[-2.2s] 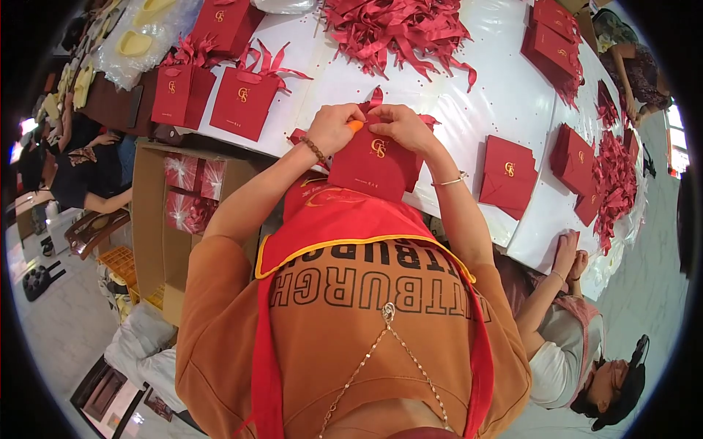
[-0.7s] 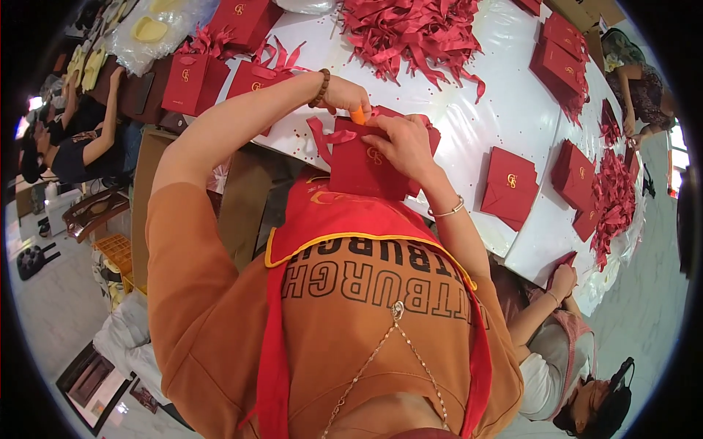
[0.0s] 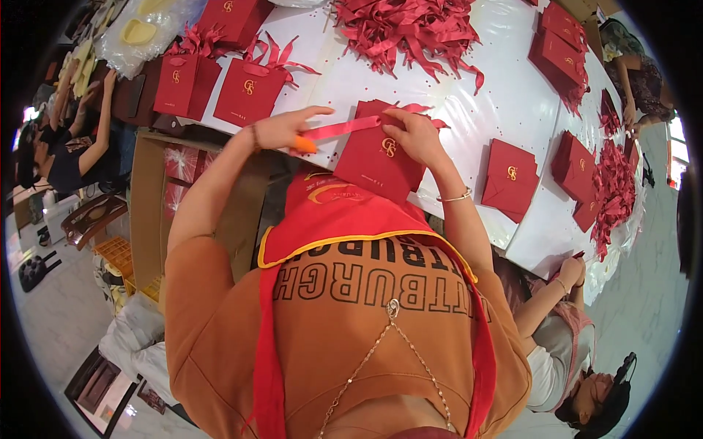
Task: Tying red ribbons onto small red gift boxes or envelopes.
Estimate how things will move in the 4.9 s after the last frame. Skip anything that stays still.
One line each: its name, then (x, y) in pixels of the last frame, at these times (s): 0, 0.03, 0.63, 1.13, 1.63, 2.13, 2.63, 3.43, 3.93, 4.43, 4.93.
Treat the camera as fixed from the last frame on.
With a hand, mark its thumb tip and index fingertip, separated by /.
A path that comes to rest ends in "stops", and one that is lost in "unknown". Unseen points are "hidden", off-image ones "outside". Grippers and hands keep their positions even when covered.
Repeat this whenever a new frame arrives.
orange-handled threading tool: (304, 144) (292, 145) (281, 92) (354, 117) (350, 111) (371, 131) (376, 134) (369, 133) (363, 117) (364, 91) (346, 90)
red gift bag with gold logo: (381, 157) (381, 156) (377, 156) (373, 155) (360, 149) (359, 153) (355, 151) (351, 147) (347, 152) (342, 144) (344, 144)
red satin ribbon: (343, 128) (335, 130) (331, 121) (379, 107) (373, 104) (317, 133) (316, 131) (310, 130) (349, 135) (350, 125) (349, 128)
left hand: (320, 141)/(334, 115) (307, 146)/(324, 118) (286, 85)/(296, 86) (358, 118)/(355, 113) (357, 110)/(360, 106) (374, 127)/(376, 121) (377, 127)/(378, 124) (369, 131)/(373, 122) (367, 115)/(358, 114) (367, 98)/(364, 102) (354, 91)/(356, 89)

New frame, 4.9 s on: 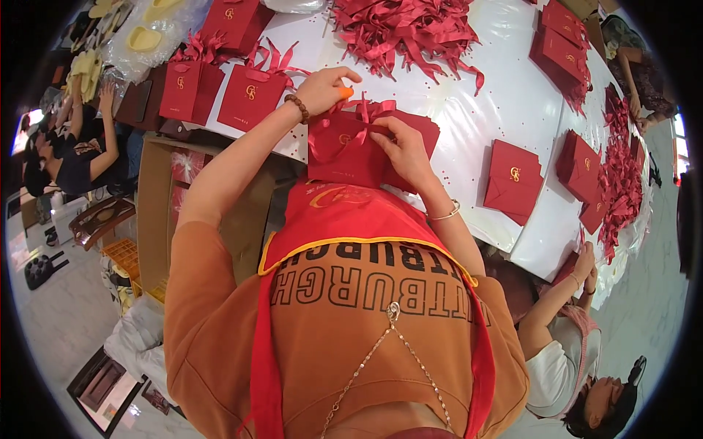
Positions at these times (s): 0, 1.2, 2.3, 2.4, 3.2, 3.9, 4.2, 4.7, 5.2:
orange-handled threading tool: (345, 93) (339, 113) (290, 72) (301, 66) (368, 69) (336, 105) (345, 94) (366, 75) (335, 116)
red gift bag with gold logo: (346, 148) (355, 140) (248, 98) stops
red satin ribbon: (351, 132) (368, 107) (259, 66) stops
red satin ribbon: hidden hidden hidden hidden hidden (353, 86) (356, 81) (340, 106) (364, 89)
left hand: (352, 95)/(354, 93) (353, 108)/(356, 99) (292, 65)/(287, 49) (305, 59)/(301, 42) (372, 68)/(371, 53) (338, 103)/(343, 96) (349, 92)/(352, 78) (369, 71)/(364, 50) (341, 115)/(344, 110)
right hand: (375, 138)/(376, 124) (384, 114)/(392, 111) (513, 420)/(473, 425) (502, 378)/(467, 380) (381, 133)/(399, 109) (384, 133)/(402, 111) stops

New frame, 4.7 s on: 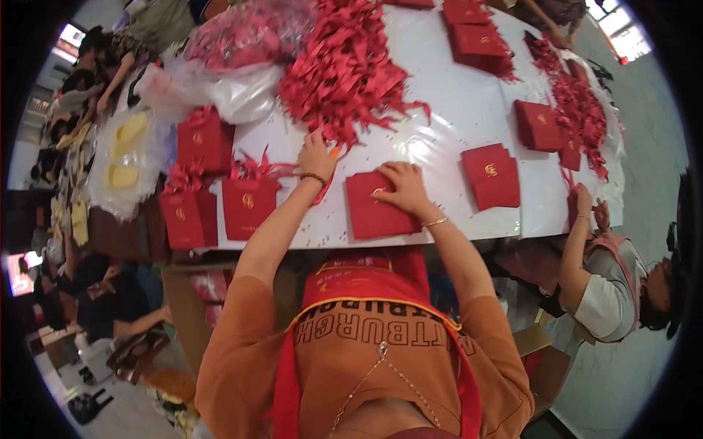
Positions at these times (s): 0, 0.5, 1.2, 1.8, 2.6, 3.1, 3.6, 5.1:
orange-handled threading tool: (334, 153) (326, 200) (346, 156) (337, 198) (347, 196) (350, 197) (354, 197) (338, 165)
red gift bag with gold logo: (380, 204) (380, 204) (380, 204) (369, 212) (369, 217) (372, 219) (371, 222) (376, 216)
red satin ribbon: (325, 189) (338, 165) (302, 229) (323, 227) (293, 244) (294, 244) (291, 244) (325, 218)
left hand: (335, 148)/(323, 132) (331, 196)/(331, 191) (344, 154)/(344, 152) (342, 193)/(343, 191) (348, 192)/(348, 187) (350, 196)/(353, 191) (355, 193)/(350, 186) (345, 166)/(349, 168)
right hand: (376, 197)/(381, 171) (375, 198)/(380, 171) (375, 200)/(383, 174) (361, 200)/(364, 179) (362, 196)/(358, 186) (363, 198)/(358, 186) (362, 199)/(356, 187) (358, 203)/(350, 191)

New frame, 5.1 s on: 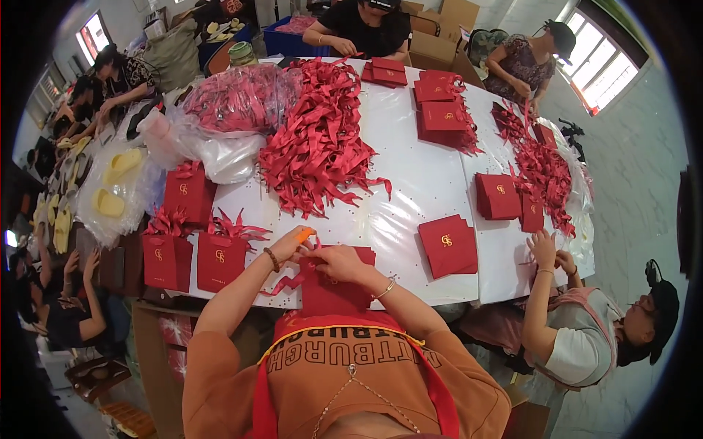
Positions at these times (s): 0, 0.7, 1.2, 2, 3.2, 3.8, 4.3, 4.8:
orange-handled threading tool: (304, 234) (236, 280) (269, 267) (309, 252) (326, 264) (327, 263) (326, 263) (318, 250)
red gift bag with gold logo: (334, 283) (339, 281) (337, 282) (330, 283) (328, 279) (328, 280) (320, 281) (313, 282)
red satin ribbon: (288, 281) (283, 256) (299, 263) (318, 244) (293, 261) (292, 264) (283, 268) (298, 282)
left hand: (310, 235)/(314, 237) (243, 273)/(248, 254) (284, 272)/(289, 264) (313, 248)/(322, 242) (325, 260)/(325, 256) (331, 259)/(331, 255) (325, 254)/(321, 249) (320, 254)/(320, 257)
right hand: (318, 270)/(312, 258) (331, 258)/(327, 248) (329, 259)/(326, 248) (334, 263)/(330, 249) (339, 261)/(344, 253) (339, 258)/(339, 252) (335, 263)/(334, 254) (329, 265)/(326, 255)

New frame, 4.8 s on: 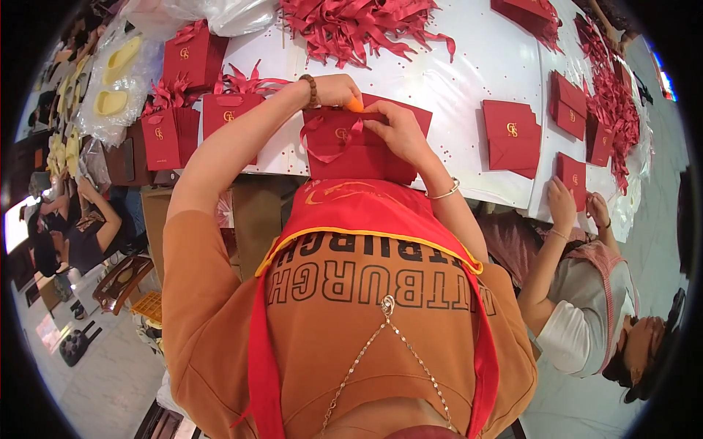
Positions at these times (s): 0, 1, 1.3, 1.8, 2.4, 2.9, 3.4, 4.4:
orange-handled threading tool: (355, 105) (357, 78) (357, 80) (317, 40) (348, 80) (309, 103) (311, 126) (353, 115)
red gift bag with gold logo: (345, 144) (344, 145) (344, 145) (342, 144) (384, 139) (381, 143) (385, 145) (377, 148)
red satin ribbon: (326, 143) (353, 127) (353, 129) (374, 80) (376, 78) (378, 78) (384, 80) (375, 81)
red satin ribbon: hidden hidden hidden hidden hidden (269, 84) (311, 162) (287, 141)
left hand: (358, 110)/(357, 115) (364, 87)/(362, 89) (368, 79)/(363, 96) (330, 41)/(354, 45) (354, 77)/(358, 70) (314, 97)/(316, 91) (321, 120)/(328, 114) (356, 110)/(361, 105)
right hand: (368, 125)/(366, 113) (373, 132)/(374, 122) (373, 132)/(374, 121) (383, 137)/(385, 127) (409, 110)/(409, 108) (377, 119)/(378, 107) (380, 119)/(384, 104) (370, 120)/(369, 103)

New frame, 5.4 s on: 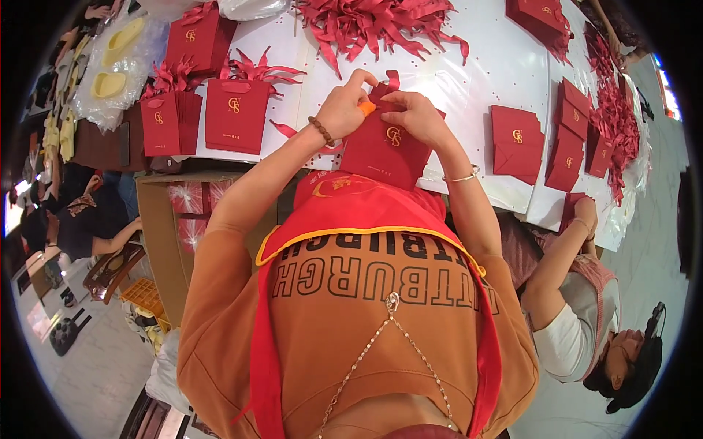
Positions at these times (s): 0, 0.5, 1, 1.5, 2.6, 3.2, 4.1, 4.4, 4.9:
orange-handled threading tool: (367, 108) (367, 112) (361, 111) (360, 109) (357, 100) (351, 87) (293, 90) (355, 106) (373, 120)
red gift bag with gold logo: (387, 146) (385, 146) (385, 147) (381, 147) (377, 144) (381, 141) (376, 142) (372, 144) (367, 145)
red satin ribbon: (392, 79) (387, 79) (382, 80) (378, 81) (368, 82) (387, 81) stops
red satin ribbon: (286, 131) (285, 131) (282, 129) (281, 129) (312, 140) (339, 118) (316, 121) (370, 95) (322, 114)
left hand: (369, 105)/(372, 85) (369, 106)/(374, 83) (361, 109)/(367, 82) (359, 108)/(365, 82) (361, 105)/(359, 107) (362, 88)/(362, 77) (306, 86)/(313, 83) (358, 105)/(354, 102) (377, 116)/(381, 111)
right hand: (386, 118)/(383, 101) (383, 117)/(380, 102) (378, 118)/(376, 103) (376, 116)/(371, 104) (370, 122)/(372, 111) (379, 113)/(377, 99) (367, 113)/(368, 100) (387, 120)/(392, 100) (395, 122)/(401, 112)

